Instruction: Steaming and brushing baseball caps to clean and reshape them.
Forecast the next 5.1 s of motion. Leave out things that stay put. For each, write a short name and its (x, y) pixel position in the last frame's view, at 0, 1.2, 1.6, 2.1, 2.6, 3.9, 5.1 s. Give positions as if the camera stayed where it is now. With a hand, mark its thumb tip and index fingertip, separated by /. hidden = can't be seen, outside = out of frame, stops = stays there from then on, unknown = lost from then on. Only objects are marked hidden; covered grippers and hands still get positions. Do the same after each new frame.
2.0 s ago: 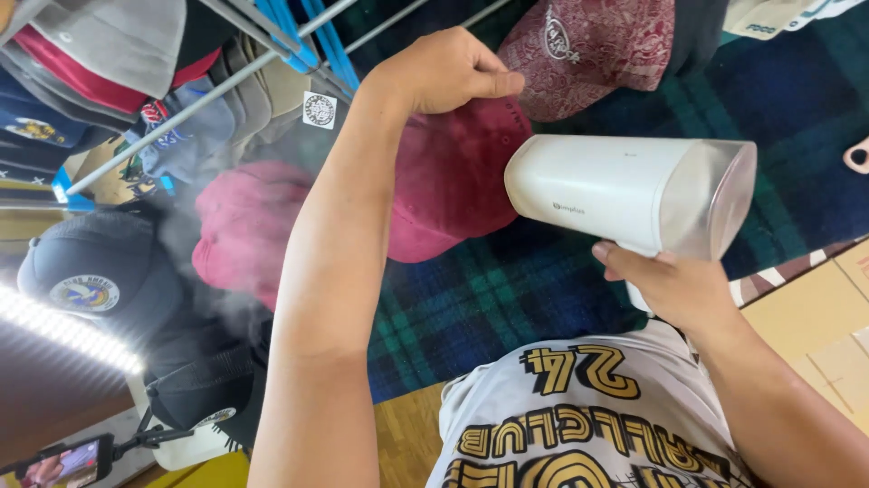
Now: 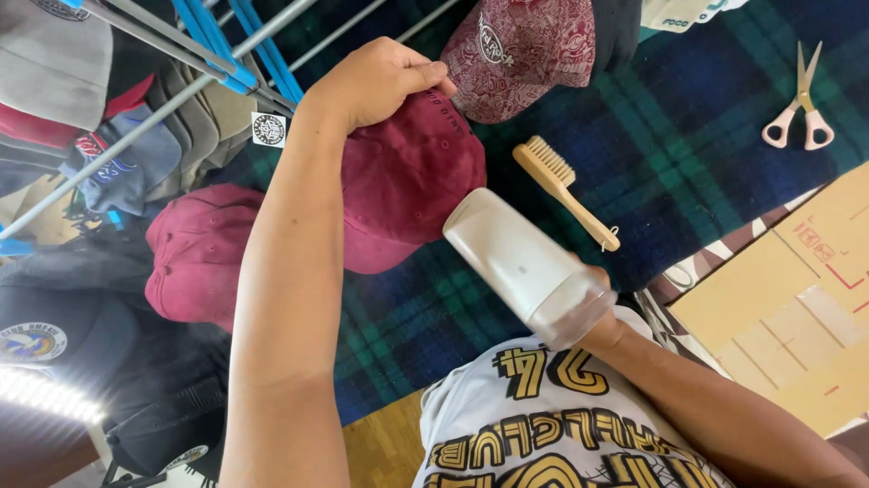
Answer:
white handheld garment steamer: (527, 267) (554, 105) (615, 150) outside outside (466, 66) (520, 20)
plain maroon baseball cap: (407, 179) (403, 176) (403, 176) (403, 176) (403, 176) (375, 172) (393, 173)
left hand: (443, 69)/(450, 99) (363, 65)/(375, 61) (565, 320)/(570, 290) (704, 364)/(705, 370) (745, 181)/(787, 189) (357, 215)/(304, 181) (472, 220)/(422, 207)
right hand: (565, 264)/(525, 256) (542, 171)/(540, 153) (592, 216)/(592, 215) (847, 234)/(787, 241) outside (492, 138)/(544, 147) (540, 84)/(507, 88)

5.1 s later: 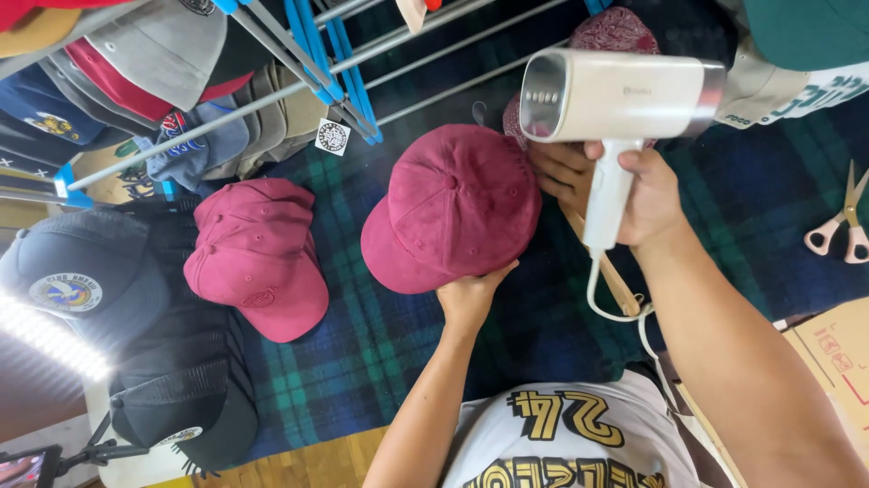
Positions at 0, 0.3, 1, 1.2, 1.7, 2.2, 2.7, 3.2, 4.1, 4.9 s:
white handheld garment steamer: (618, 102) (614, 117) (660, 201) (675, 161) (612, 195) (570, 155) (581, 139) (609, 152) (557, 155) (553, 149)
plain maroon baseball cap: (452, 207) (450, 201) (449, 200) (451, 201) (438, 191) (447, 188) (453, 193) (462, 194) (450, 196) (447, 197)
left hand: (516, 266)/(470, 244) (493, 270)/(454, 235) (434, 266)/(414, 232) (393, 270)/(398, 265) (498, 255)/(498, 239) (443, 232)/(446, 207) (452, 188)/(451, 188) (450, 189)/(452, 184) (440, 185)/(450, 182) (443, 186)/(454, 184)
right hand: (625, 162)/(590, 158) (612, 181)/(579, 171) (619, 261)/(601, 244) (642, 220)/(637, 217) (607, 257)/(609, 256) (571, 227)/(603, 253) (584, 205)/(590, 210) (629, 180)/(598, 201) (564, 226)/(580, 205) (557, 222)/(558, 188)

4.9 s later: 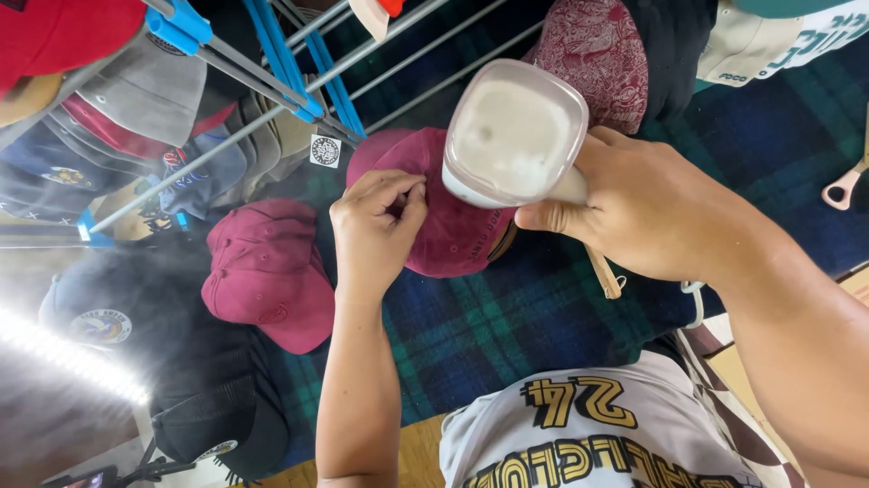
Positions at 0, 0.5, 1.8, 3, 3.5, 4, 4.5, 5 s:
white handheld garment steamer: (513, 138) (530, 203) (542, 267) (784, 150) (761, 153) (764, 160) stops
plain maroon baseball cap: (428, 197) (430, 195) (430, 195) (430, 195) (430, 195) (431, 198) (443, 202) (471, 227)
left hand: (415, 188)/(425, 185) (368, 181)/(371, 159) (328, 212)/(367, 168) (384, 267)/(396, 250) (425, 267)/(417, 254) (451, 271)/(419, 219) (478, 286)/(441, 229) (535, 332)/(526, 339)
right hand: (523, 211)/(527, 175) (540, 268)/(534, 215) (551, 316)/(567, 301) (752, 220)/(744, 201) (731, 198)/(750, 198) (551, 273)/(567, 234) (553, 235)/(526, 186) (520, 97)/(464, 154)

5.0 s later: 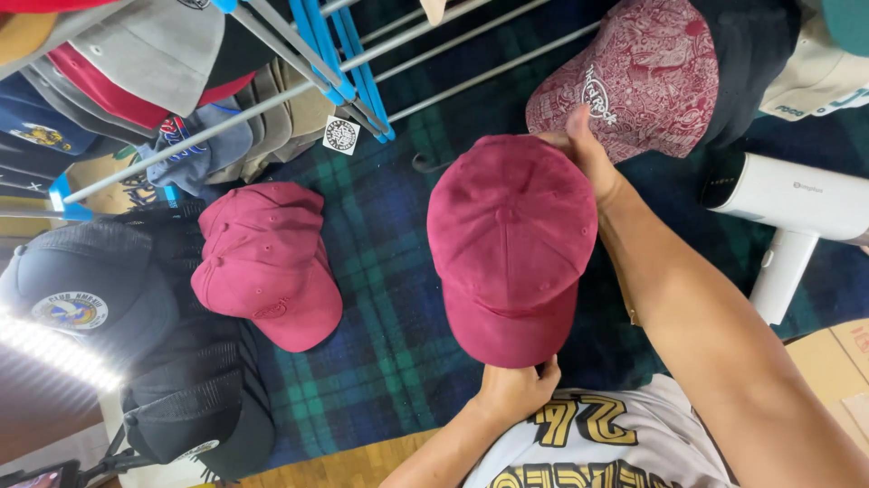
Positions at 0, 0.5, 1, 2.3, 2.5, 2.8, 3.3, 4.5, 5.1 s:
plain maroon baseball cap: (511, 244) (500, 239) (502, 236) (490, 230) (490, 230) (488, 228) (489, 227) (490, 233) (491, 240)
wooden cleaning brush: (627, 301) (627, 301) (627, 301) (625, 239) (649, 223) (592, 295) (635, 221) (544, 187) (484, 212)
left hand: (552, 352)/(541, 359) (431, 318)/(443, 309) (380, 237)/(428, 170) (474, 320)/(461, 303) (476, 319)/(462, 302) (475, 317)/(460, 301) (475, 316)/(460, 302) (480, 320)/(465, 303) (448, 313)/(465, 302)
right hand: (581, 109)/(506, 162) (569, 140)/(534, 134) (588, 167)/(528, 140) (623, 281)/(641, 249) (655, 268)/(660, 249) (615, 306)/(621, 293) (644, 250)/(652, 252) (566, 202)/(608, 203) (533, 233)/(573, 223)

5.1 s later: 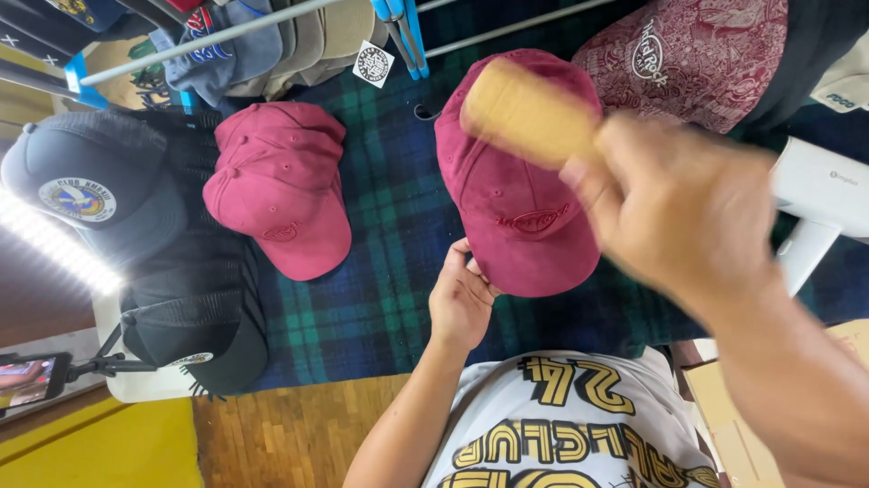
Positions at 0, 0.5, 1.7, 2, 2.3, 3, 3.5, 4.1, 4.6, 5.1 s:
plain maroon baseball cap: (516, 183) (518, 169) (514, 171) (519, 170) (513, 170) (592, 207) (645, 334) (647, 336) (635, 346) (614, 313)
wooden cleaning brush: (536, 119) (573, 318) (703, 229) stops
left hand: (459, 253)/(477, 245) (430, 241)/(480, 238) (463, 246)/(465, 234) (458, 246)/(460, 232) (467, 241)/(472, 224) (540, 277)/(487, 156) (626, 376)/(627, 362) (605, 350)/(636, 293) (576, 345)/(590, 335) (549, 343)/(555, 338)
right hand: (570, 166)/(614, 160) (602, 333)/(601, 312) (600, 233)/(591, 223) (601, 230)/(587, 221) (605, 230)/(594, 214) (695, 288)/(683, 259) (702, 330)/(680, 294) (709, 305)/(701, 255) (755, 352)/(625, 277) (658, 356)/(630, 312)

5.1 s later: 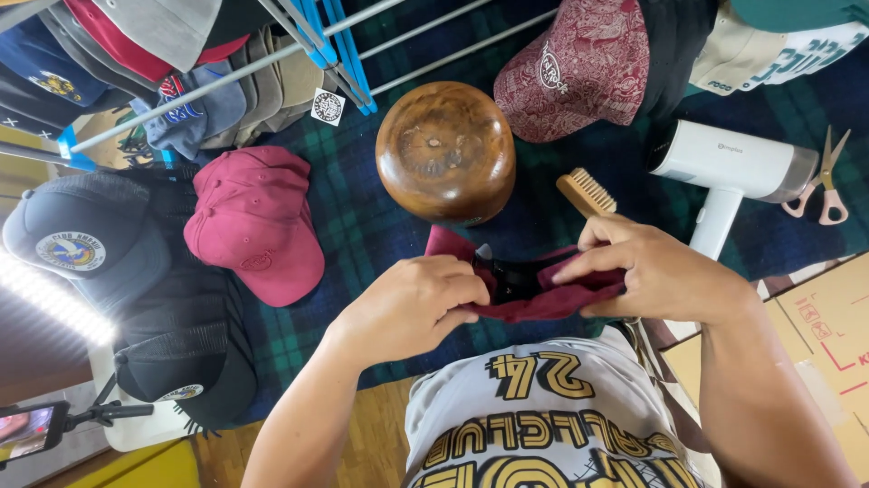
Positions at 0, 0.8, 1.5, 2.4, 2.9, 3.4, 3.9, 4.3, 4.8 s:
plain maroon baseball cap: (527, 282) (520, 283) (254, 257) (255, 234) (259, 244) stops
maroon paisley Hard Rock cap: (576, 68) (576, 68) (576, 68) (576, 68) (576, 68) (563, 58) (564, 38) (643, 140) (549, 242)
left hand: (476, 315)/(480, 310) (424, 259)/(455, 235) (210, 271)/(196, 263) (302, 243)/(214, 270) (375, 265)/(325, 260) (424, 268)/(399, 247) (424, 269)/(401, 248) (423, 280)/(428, 248) (500, 314)/(530, 272)
right hand: (582, 320)/(553, 285) (598, 212)/(598, 217) (509, 288)/(507, 264) (509, 263)/(514, 265) (550, 216)/(555, 212) (572, 62)/(639, 13) (592, 53)/(593, 23) (749, 121)/(717, 78) (667, 208)/(707, 180)

